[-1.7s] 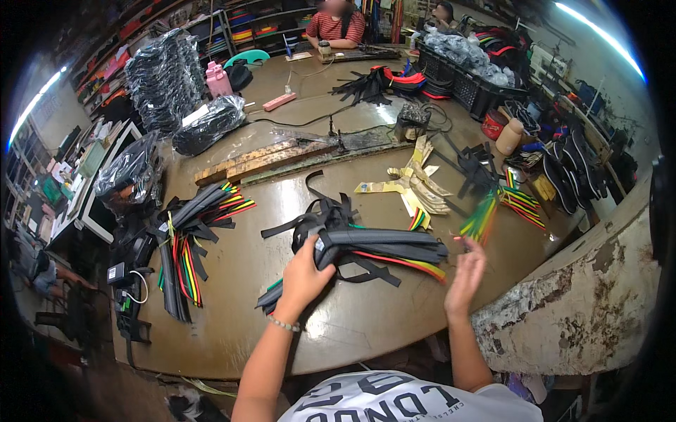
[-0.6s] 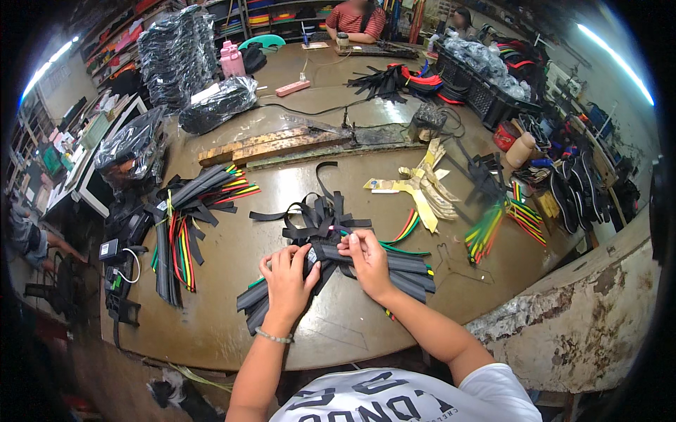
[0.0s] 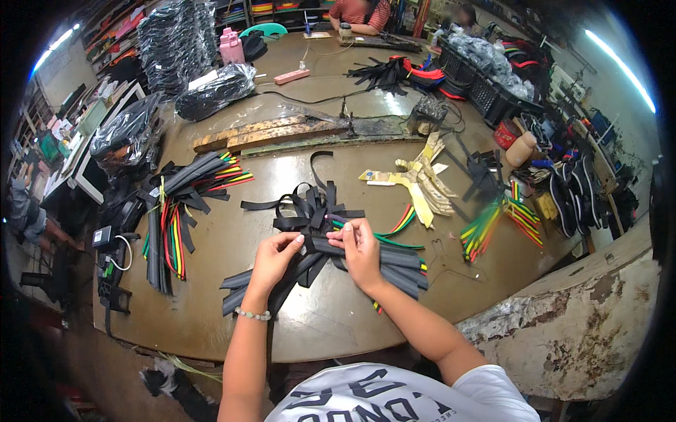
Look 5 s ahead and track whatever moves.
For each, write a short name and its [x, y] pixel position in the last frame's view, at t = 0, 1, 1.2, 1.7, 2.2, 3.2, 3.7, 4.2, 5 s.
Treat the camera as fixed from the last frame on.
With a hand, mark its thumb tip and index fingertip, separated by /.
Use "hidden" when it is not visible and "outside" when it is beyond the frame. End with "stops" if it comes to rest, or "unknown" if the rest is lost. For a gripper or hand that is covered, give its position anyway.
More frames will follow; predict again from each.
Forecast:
purple thread snips: [340, 225] [329, 223] [331, 225] hidden hidden [304, 241] [299, 246] [303, 240] [350, 220]
black V-shaped sandal strap: [313, 245] [313, 243] [311, 245] [303, 240] [281, 246] [296, 249] [292, 250] [296, 249] [298, 250]
left hand: [303, 236]/[304, 237] [302, 237]/[305, 236] [302, 240]/[305, 236] [308, 254]/[299, 228] [273, 247]/[282, 245] [282, 238]/[282, 246] [279, 237]/[278, 246] [287, 236]/[287, 240] [335, 333]/[327, 327]
right hand: [346, 225]/[342, 230] [341, 226]/[338, 231] [342, 227]/[338, 231] [390, 196]/[379, 200] [403, 190]/[404, 195] [312, 246]/[317, 246] [305, 252]/[314, 251] [308, 244]/[314, 244] [356, 215]/[350, 218]

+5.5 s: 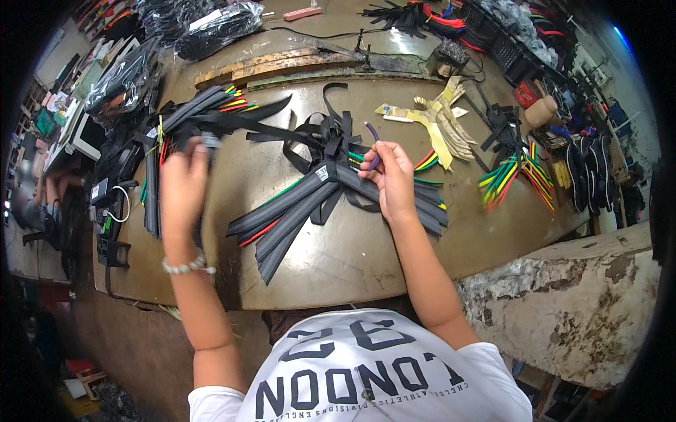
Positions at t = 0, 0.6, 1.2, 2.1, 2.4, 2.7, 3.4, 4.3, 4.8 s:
purple thread snips: [375, 148] [356, 150] [344, 163] [361, 152] [350, 167] [346, 173] [353, 150] [348, 157] [391, 150]
black V-shaped sandal strap: [206, 135] [195, 174] stops
black V-shaped sandal strap: [326, 172] [330, 166] [328, 174] [325, 171] [330, 175] [330, 176] [326, 172] [326, 173] [309, 172]
left hand: [207, 153]/[204, 154] [339, 161]/[331, 158] [323, 158]/[324, 162] [358, 222]/[353, 212] [327, 177]/[325, 174] [326, 179]/[321, 174] [327, 186]/[320, 164] [326, 186]/[318, 168] [309, 176]/[307, 192]
right hand: [380, 142]/[374, 148] [362, 151]/[361, 158] [347, 171]/[353, 174] [362, 148]/[357, 153] [357, 172]/[365, 174] [354, 185]/[361, 182] [356, 153]/[352, 157] [353, 161]/[356, 164] [395, 147]/[386, 150]

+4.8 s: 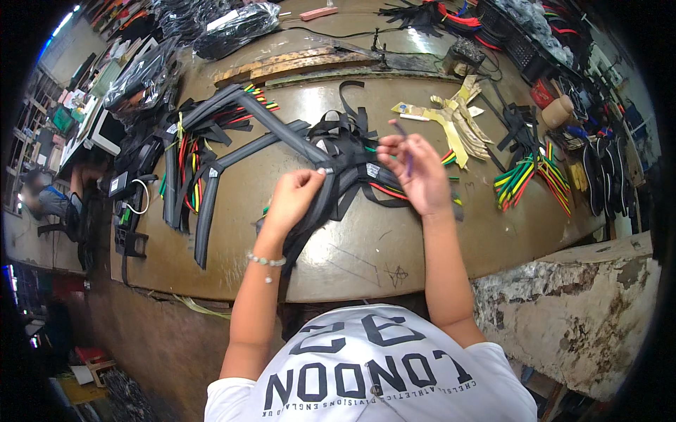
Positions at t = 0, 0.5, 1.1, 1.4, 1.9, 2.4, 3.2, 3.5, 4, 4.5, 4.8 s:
purple thread snips: [406, 148] [352, 151] [347, 167] [349, 166] [347, 167] [344, 153] [356, 167] [354, 168] [346, 162] stops
black V-shaped sandal strap: [326, 169] [335, 167] [336, 171] stops
left hand: [326, 172]/[323, 188] [337, 172]/[337, 162] [334, 167]/[328, 165] [328, 164]/[326, 163] [332, 167]/[327, 164] [333, 172]/[329, 168] [341, 174]/[337, 171] [317, 163]/[313, 164] [333, 169]/[333, 176] [325, 170]/[326, 176] [306, 162]/[312, 171]
right hand: [410, 145]/[401, 148] [357, 158]/[359, 160] [352, 173]/[357, 174] [353, 171]/[360, 172] [352, 173]/[358, 176] [345, 163]/[349, 165] [357, 174]/[367, 174] [355, 174]/[365, 174] [347, 172]/[353, 174] stops

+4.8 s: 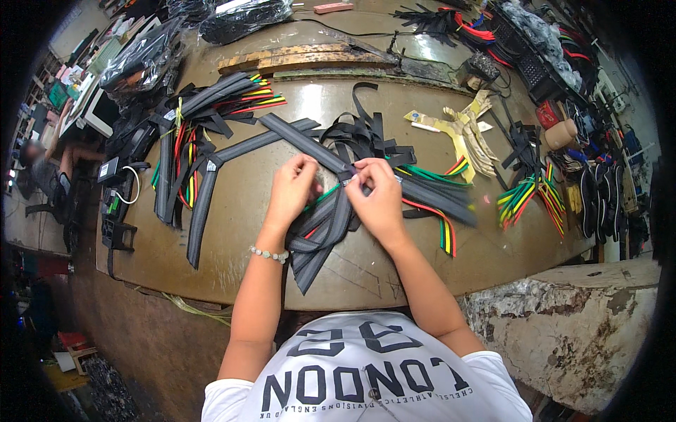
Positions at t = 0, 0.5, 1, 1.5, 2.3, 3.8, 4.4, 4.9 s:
purple thread snips: [352, 172] [352, 176] [354, 168] [481, 165] [371, 193] [461, 177] [417, 156] [394, 156]
black V-shaped sandal strap: [346, 178] [347, 179] [348, 172] [400, 146] [362, 186] [311, 130] [201, 170] [201, 170]
left hand: [312, 163]/[317, 173] [326, 184]/[321, 191] [338, 172]/[340, 177] [378, 183]/[376, 176] [354, 195]/[351, 187] [318, 154]/[298, 129] [302, 177]/[290, 159] [368, 172]/[366, 158]
right hand: [352, 180]/[361, 182] [351, 181]/[360, 185] [360, 177]/[365, 179] [493, 158]/[483, 153] [380, 204]/[387, 203] [468, 162]/[462, 163] [419, 165]/[417, 168] [397, 161]/[391, 166]

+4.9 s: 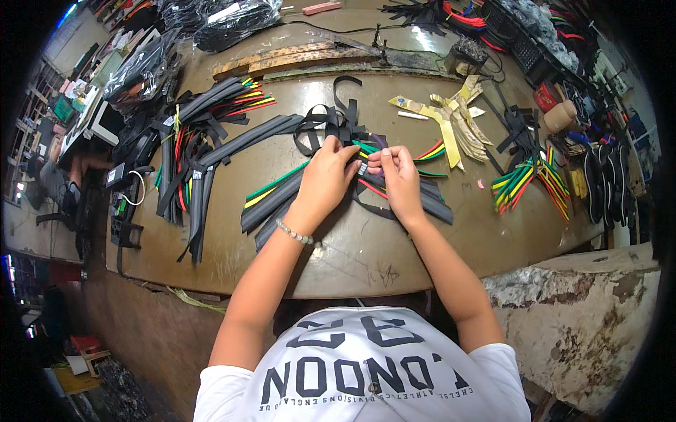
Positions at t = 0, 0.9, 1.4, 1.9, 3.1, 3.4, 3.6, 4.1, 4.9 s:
purple thread snips: [380, 146] [358, 159] [360, 157] [358, 160] [375, 151] [380, 144] [380, 146] [367, 155] [344, 169]
black V-shaped sandal strap: [357, 166] [351, 165] [353, 165] [351, 165] [352, 165] [352, 165] [352, 167] [336, 157] [339, 174]
left hand: [355, 163]/[352, 149] [335, 152]/[335, 153] [341, 164]/[345, 153] [341, 162]/[339, 157] [322, 152]/[320, 147] [253, 144]/[257, 138] [338, 183]/[339, 168] [328, 171]/[326, 156] [328, 172]/[326, 174]
right hand: [383, 150]/[379, 156] [365, 168]/[371, 171] [370, 162]/[373, 167] [364, 169]/[369, 173] [370, 157]/[371, 161] [381, 149]/[376, 152] [383, 147]/[376, 151] [428, 138]/[418, 139] [349, 178]/[357, 177]

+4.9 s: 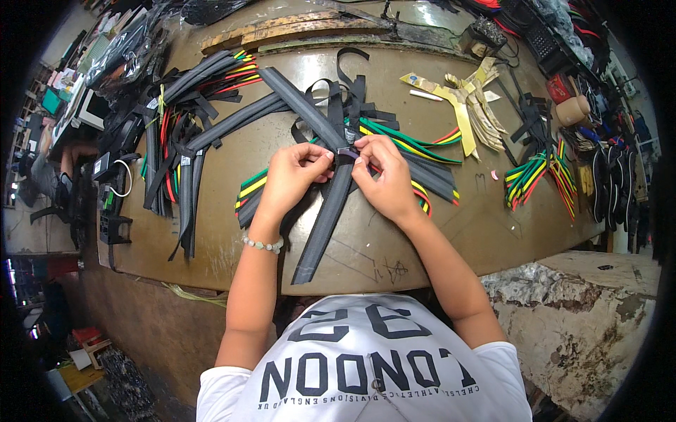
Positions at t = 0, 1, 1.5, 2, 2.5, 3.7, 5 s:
purple thread snips: [350, 153] [369, 139] [363, 156] [361, 155] [358, 152] [357, 164] [336, 161]
left hand: [331, 155]/[328, 157] [371, 206]/[367, 194] [336, 158]/[332, 159] [344, 149]/[337, 147] [332, 144]/[327, 147] [341, 167]/[337, 160] [320, 166]/[317, 157]
right hand: [356, 163]/[364, 162] [376, 146]/[380, 148] [373, 160]/[378, 162] [370, 164]/[376, 164] [367, 163]/[375, 163] [363, 172]/[375, 170] [344, 173]/[351, 169]

